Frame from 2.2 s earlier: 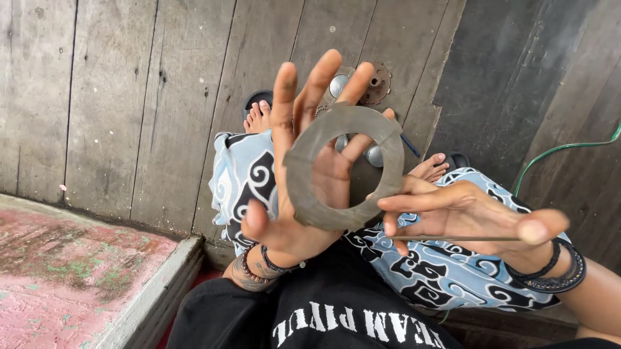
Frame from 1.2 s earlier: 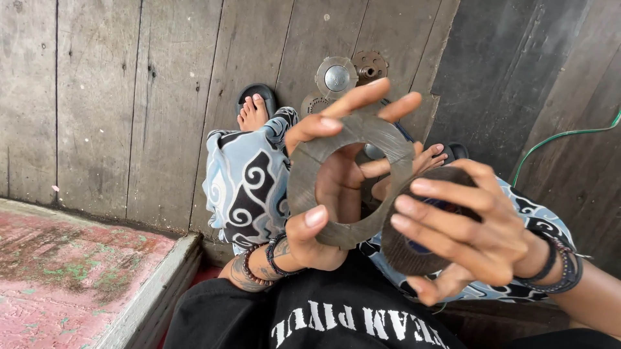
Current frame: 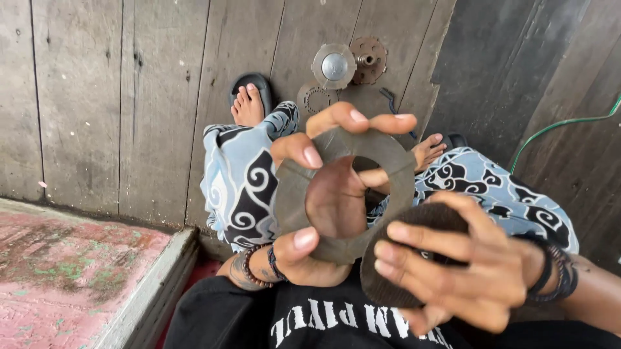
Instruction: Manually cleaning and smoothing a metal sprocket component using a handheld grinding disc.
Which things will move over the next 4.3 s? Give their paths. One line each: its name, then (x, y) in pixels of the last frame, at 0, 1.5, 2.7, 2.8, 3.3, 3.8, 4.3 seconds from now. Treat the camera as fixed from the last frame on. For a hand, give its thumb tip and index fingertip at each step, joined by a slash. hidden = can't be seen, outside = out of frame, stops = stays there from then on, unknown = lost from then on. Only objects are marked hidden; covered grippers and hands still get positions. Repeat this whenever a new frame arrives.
grey notched metal ring: (345, 196) (338, 200) (338, 191) (340, 207) (334, 205) (334, 194) (334, 185)
dark grinding disc: (417, 255) (426, 237) (438, 215) (420, 261) (417, 260) (418, 248) (420, 228)
left hand: (314, 237)/(317, 161) (356, 264)/(307, 178) (356, 249)/(297, 170) (355, 263)/(304, 195) (350, 264)/(297, 192) (314, 247)/(312, 155) (318, 227)/(302, 151)
right hand: (392, 304)/(381, 267) (391, 296)/(396, 243) (401, 272)/(407, 222) (392, 309)/(391, 272) (395, 310)/(390, 271) (393, 300)/(388, 255) (387, 284)/(391, 237)

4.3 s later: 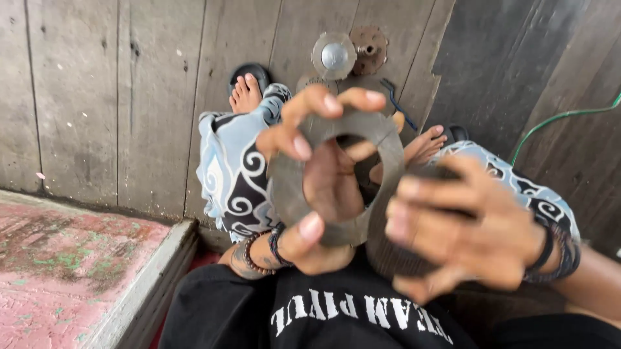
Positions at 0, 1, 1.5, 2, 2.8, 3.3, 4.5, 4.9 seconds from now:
grey notched metal ring: (337, 177) (347, 190) (361, 197) (372, 190) (372, 192) (373, 186) (367, 182) (362, 177)
dark grinding disc: (421, 222) (437, 241) (462, 219) (453, 210) (449, 216) (442, 220) (452, 209) (449, 207)
left hand: (320, 220)/(305, 144) (310, 236)/(323, 156) (321, 232)/(346, 145) (332, 208)/(377, 131) (332, 205)/(387, 140) (335, 196)/(396, 133) (292, 172)/(382, 115) (280, 163)/(379, 109)
right hand: (388, 277)/(392, 231) (402, 282)/(406, 253) (417, 270)/(430, 234) (411, 252)/(414, 213) (406, 259)/(411, 222) (405, 264)/(406, 231) (400, 255)/(408, 220) (403, 255)/(403, 216)

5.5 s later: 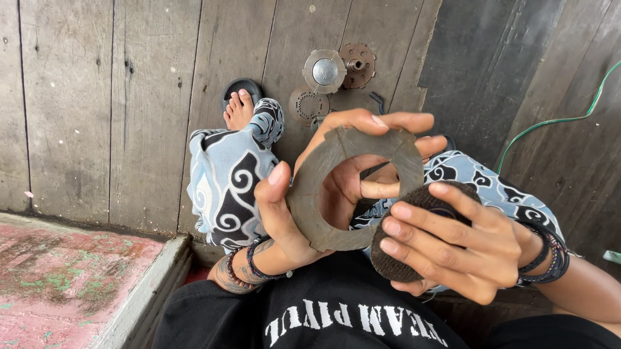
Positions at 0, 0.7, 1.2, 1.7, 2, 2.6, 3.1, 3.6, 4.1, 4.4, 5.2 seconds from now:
grey notched metal ring: (357, 190) (354, 186) (350, 184) (346, 184) (348, 184) (348, 179) (349, 185) (347, 179) (345, 188) (337, 190) (332, 186)
dark grinding disc: (427, 232) (428, 222) (432, 218) (421, 234) (426, 229) (436, 209) (432, 219) (424, 211) (418, 217) (406, 225) (411, 211)
left hand: (286, 167)/(382, 129) (290, 168)/(371, 126) (287, 175)/(359, 131) (284, 179)/(351, 126) (286, 175)/(354, 125) (288, 168)/(352, 118) (287, 173)/(357, 126) (284, 164)/(346, 121) (278, 166)/(345, 122) (271, 165)/(341, 115) (268, 163)/(331, 116)
right hand: (392, 267)/(387, 239) (388, 268)/(387, 230) (397, 261)/(392, 226) (388, 274)/(382, 241) (393, 267)/(387, 235) (397, 252)/(396, 215) (396, 261)/(389, 225) (388, 252)/(384, 217) (394, 266)/(379, 221) (385, 276)/(368, 230) (387, 261)/(374, 211)

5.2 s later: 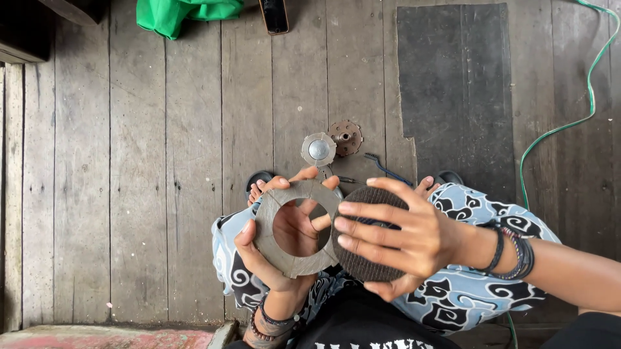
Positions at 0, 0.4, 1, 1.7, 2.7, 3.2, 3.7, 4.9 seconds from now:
dark grinding disc: (374, 234) (371, 247) (371, 250) (375, 243) (375, 233) (370, 245) (366, 244) (365, 249)
right hand: (366, 280)/(343, 241) (366, 294)/(342, 257) (365, 297)/(342, 262) (371, 290)/(346, 254) (367, 279)/(343, 242) (368, 290)/(342, 256) (364, 290)/(337, 255) (364, 295)/(336, 260)

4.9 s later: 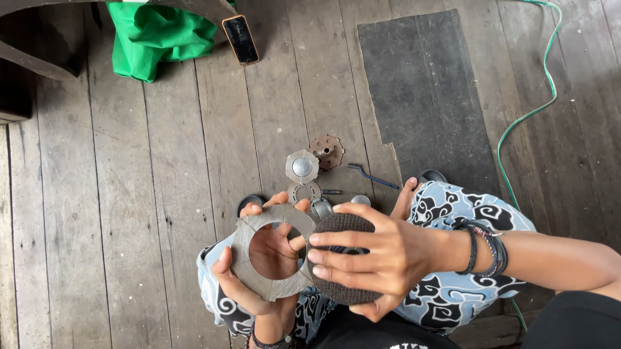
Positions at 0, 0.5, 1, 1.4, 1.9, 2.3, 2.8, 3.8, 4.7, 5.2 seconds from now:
grey notched metal ring: (276, 251) (278, 252) (277, 251) (278, 251) (278, 251) (278, 250) (281, 256) (281, 250) (264, 248) (263, 246)
dark grinding disc: (346, 258) (347, 262) (346, 256) (345, 264) (347, 263) (350, 250) (349, 261) (360, 259) stops
left hand: (223, 251)/(258, 205) (225, 253)/(259, 207) (224, 250)/(257, 206) (224, 252)/(257, 206) (225, 250)/(260, 207) (225, 250)/(258, 207) (226, 261)/(258, 217) (235, 259)/(262, 215) (228, 264)/(246, 216) (230, 261)/(251, 214)
right hand: (350, 304)/(320, 273) (353, 307)/(323, 276) (351, 302)/(321, 270) (353, 309)/(322, 280) (354, 309)/(322, 278) (354, 297)/(321, 265) (361, 308)/(324, 281) (361, 307)/(333, 275) stops

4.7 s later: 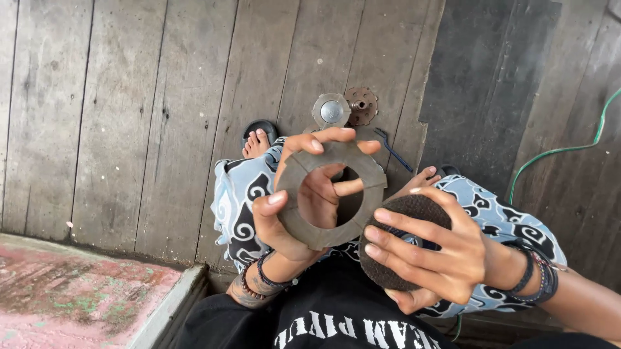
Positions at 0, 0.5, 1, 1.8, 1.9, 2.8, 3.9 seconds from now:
grey notched metal ring: (330, 195) (333, 193) (335, 197) (338, 197) (334, 197) (319, 194) (317, 194)
dark grinding disc: (408, 241) (409, 241) (405, 242) (413, 247) (409, 251) (412, 222) (411, 222)
left hand: (282, 197)/(318, 150) (288, 196)/(326, 151) (291, 199)/(327, 158) (300, 204)/(331, 161) (296, 204)/(323, 159) (277, 210)/(297, 160) (275, 215)/(295, 165)
right hand: (386, 283)/(372, 249) (386, 284)/(373, 248) (379, 291)/(369, 251) (389, 289)/(376, 257) (390, 287)/(376, 254) (385, 272)/(376, 230) (381, 275)/(374, 228)

